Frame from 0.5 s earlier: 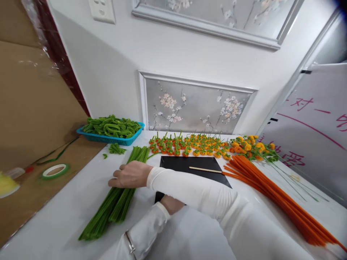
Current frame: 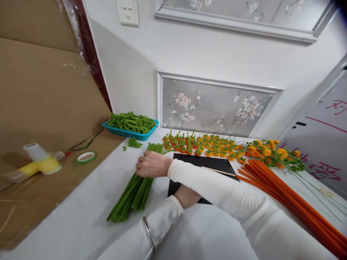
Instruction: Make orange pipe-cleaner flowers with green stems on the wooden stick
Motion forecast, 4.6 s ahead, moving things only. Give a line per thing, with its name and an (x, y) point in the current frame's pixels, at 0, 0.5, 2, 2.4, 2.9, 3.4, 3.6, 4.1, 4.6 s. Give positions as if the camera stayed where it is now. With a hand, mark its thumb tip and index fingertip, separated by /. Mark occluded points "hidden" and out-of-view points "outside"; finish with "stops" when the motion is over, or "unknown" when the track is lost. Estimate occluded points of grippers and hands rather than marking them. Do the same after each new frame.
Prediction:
coiled orange pipe cleaner: hidden hidden (191, 166) (194, 170) (198, 171) (199, 170) (201, 172) (202, 170) (204, 174)
long green pipe cleaner: (142, 163) (139, 145) (239, 173) (238, 174) (236, 173) (235, 173) (231, 173) (233, 172) (231, 176)
right hand: (138, 172)/(143, 172) (133, 164)/(135, 166) (226, 170)/(219, 167) (224, 172)/(216, 170) (224, 171)/(217, 169) (222, 172)/(216, 171) (220, 172)/(214, 171) (224, 171)/(217, 170) (219, 175)/(213, 165)

